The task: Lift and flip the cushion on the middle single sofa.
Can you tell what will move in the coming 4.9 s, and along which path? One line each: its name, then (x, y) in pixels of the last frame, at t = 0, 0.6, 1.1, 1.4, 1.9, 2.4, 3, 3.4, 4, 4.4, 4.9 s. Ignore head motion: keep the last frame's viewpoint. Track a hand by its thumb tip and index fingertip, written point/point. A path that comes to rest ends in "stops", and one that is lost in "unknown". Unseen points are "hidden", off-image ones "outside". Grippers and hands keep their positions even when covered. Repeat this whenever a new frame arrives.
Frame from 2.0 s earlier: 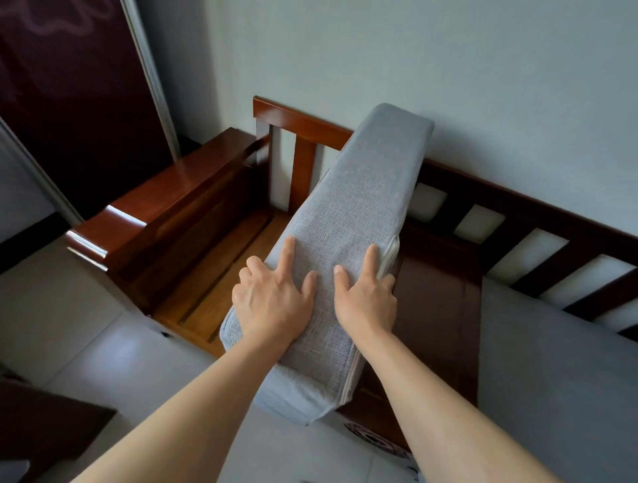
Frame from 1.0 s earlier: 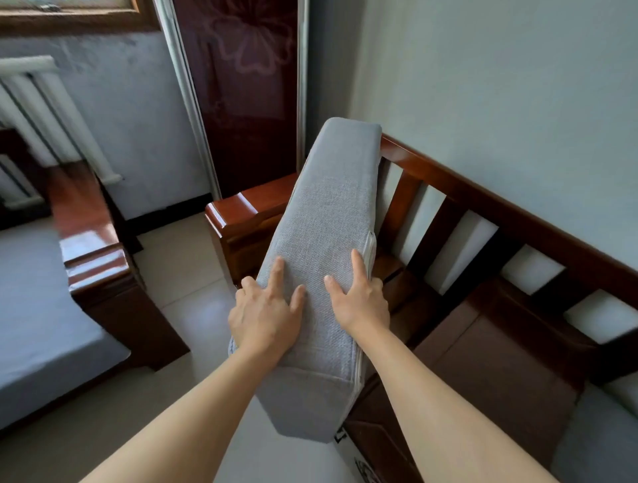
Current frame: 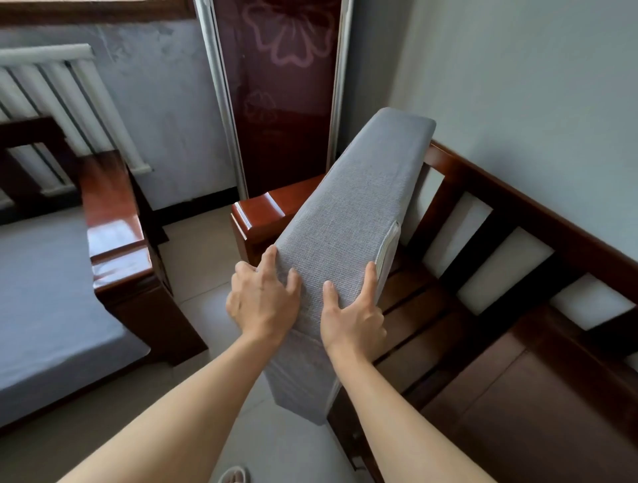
grey fabric seat cushion: (341, 254) (308, 171) (311, 171) (328, 174) (324, 180) (320, 176) (382, 212) (412, 243) (440, 272) (427, 286) (424, 299)
left hand: (292, 262)/(270, 241) (258, 160)/(248, 152) (272, 155)/(252, 151) (282, 155)/(259, 155) (270, 163)/(239, 168) (276, 166)/(247, 172) (336, 216)/(297, 202) (396, 307)/(356, 253) (388, 349)/(406, 294) (371, 353)/(383, 293) (384, 372)/(389, 305)
right hand: (329, 277)/(374, 257) (278, 182)/(311, 179) (316, 193)/(302, 156) (324, 203)/(301, 164) (309, 206)/(285, 176) (314, 196)/(296, 176) (371, 266)/(352, 229) (385, 306)/(379, 258) (432, 314)/(430, 269) (411, 318)/(410, 278) (417, 326)/(415, 291)

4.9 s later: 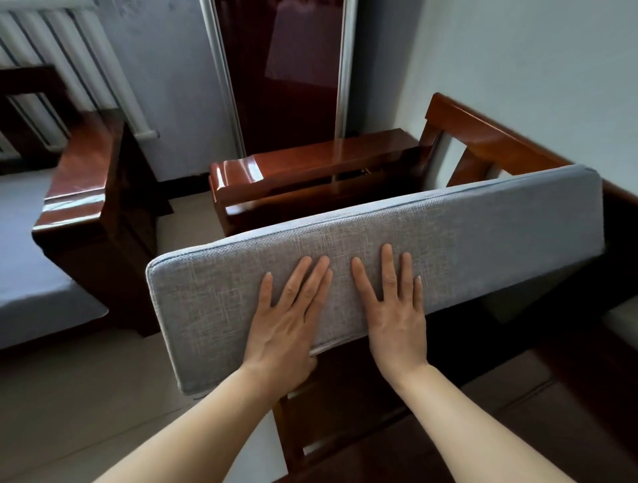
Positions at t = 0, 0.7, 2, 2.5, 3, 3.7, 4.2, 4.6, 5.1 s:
grey fabric seat cushion: (379, 271) (376, 292) (373, 280) (364, 283) (355, 294) (349, 289) stops
left hand: (305, 367)/(320, 270) (326, 424)/(372, 370) (385, 389)/(424, 355) (386, 400)/(418, 372) (380, 408)/(394, 384) (367, 420)/(394, 368) (303, 386)/(338, 318) (202, 319)/(247, 261) (251, 241)/(286, 208)
right hand: (371, 312)/(363, 256) (394, 386)/(393, 351) (409, 385)/(425, 338) (402, 382)/(435, 350) (402, 396)/(423, 361) (409, 415)/(433, 362) (358, 413)/(389, 348) (285, 352)/(330, 298) (300, 266)/(340, 241)

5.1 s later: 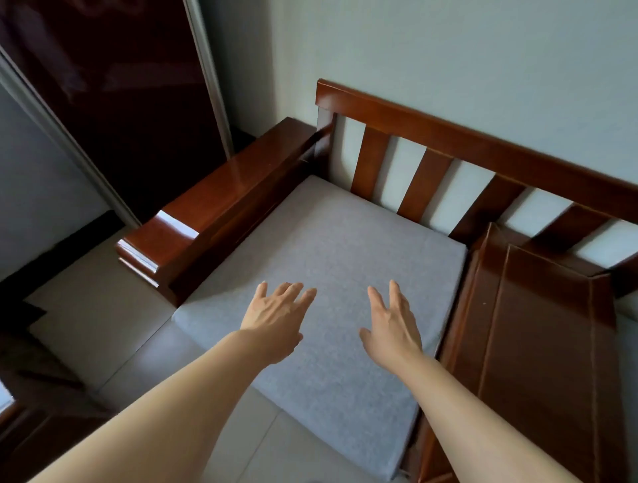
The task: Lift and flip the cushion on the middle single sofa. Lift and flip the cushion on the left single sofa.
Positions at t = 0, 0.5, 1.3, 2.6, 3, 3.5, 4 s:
grey fabric seat cushion: (334, 294) (334, 294) (315, 298) (290, 309) stops
left hand: (305, 327)/(316, 278) (233, 337)/(256, 300) (261, 374)/(272, 352) (187, 373)/(214, 335) (65, 384)/(120, 315) outside outside
right hand: (359, 321)/(374, 280) (276, 352)/(306, 319) (271, 374)/(292, 363) (216, 412)/(266, 359) outside/(217, 399) outside outside

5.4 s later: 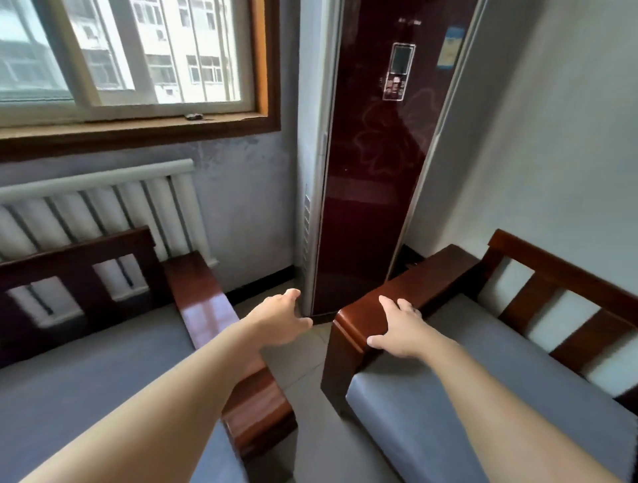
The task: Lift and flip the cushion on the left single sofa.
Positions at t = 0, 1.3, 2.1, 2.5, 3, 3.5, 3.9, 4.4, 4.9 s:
grey fabric seat cushion: (90, 388) (90, 388) (90, 388) outside outside outside outside (159, 461) (159, 461)
left hand: (311, 315)/(297, 285) outside outside outside outside outside outside outside outside
right hand: (369, 335)/(382, 289) outside outside outside outside outside outside outside outside

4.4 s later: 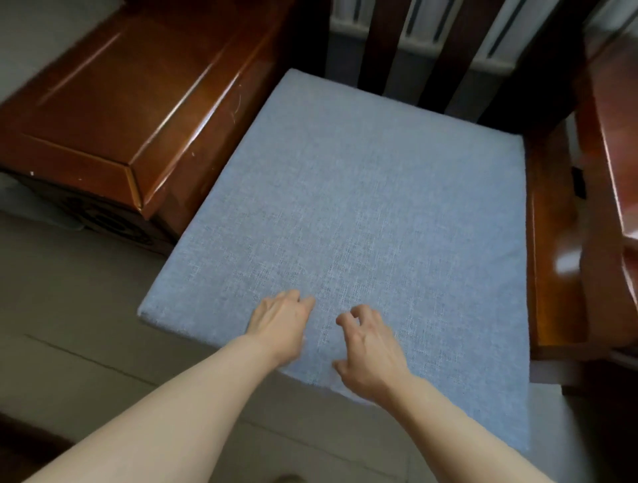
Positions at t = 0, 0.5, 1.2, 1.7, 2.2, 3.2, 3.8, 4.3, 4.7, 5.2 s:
left hand: (304, 326)/(310, 302) (346, 191)/(345, 169) (296, 89)/(308, 75) (329, 81)/(323, 59) (396, 128)/(395, 113) (448, 163)/(449, 138) (297, 154)/(290, 132) (255, 201)/(247, 179) (224, 217)/(215, 189) (321, 276)/(306, 243)
right hand: (334, 353)/(337, 319) (364, 209)/(369, 173) (321, 112)/(333, 89) (335, 88)/(348, 70) (409, 123)/(421, 110) (497, 163)/(517, 144) (308, 139)/(309, 115) (265, 191)/(271, 168) (253, 176)/(256, 147) (355, 266)/(363, 234)

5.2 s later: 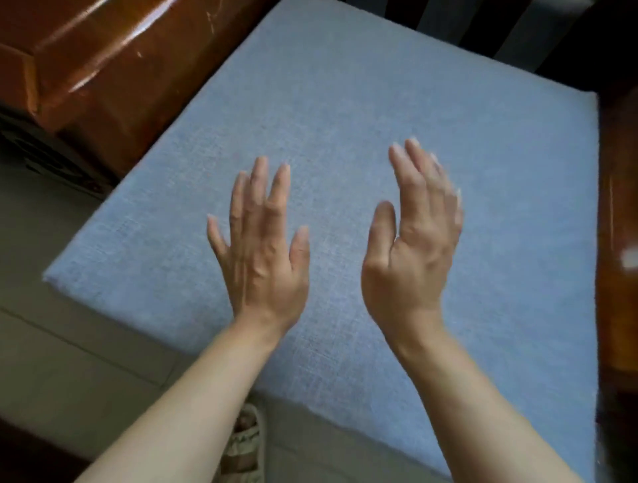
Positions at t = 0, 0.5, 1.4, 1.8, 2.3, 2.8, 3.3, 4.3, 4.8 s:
grey fabric seat cushion: (374, 209) (374, 209) (374, 209) (367, 226) (369, 224) (361, 283) (351, 289) (378, 310) (390, 312)
left hand: (307, 241)/(289, 191) (467, 375)/(460, 322) (319, 442)/(378, 382) (345, 404)/(348, 410) (307, 437)/(337, 454) outside outside outside/(464, 468) outside/(469, 477)
right hand: (359, 229)/(376, 182) (495, 374)/(514, 324) (400, 450)/(417, 382) (425, 439)/(409, 427) (421, 439)/(406, 429) outside outside outside outside

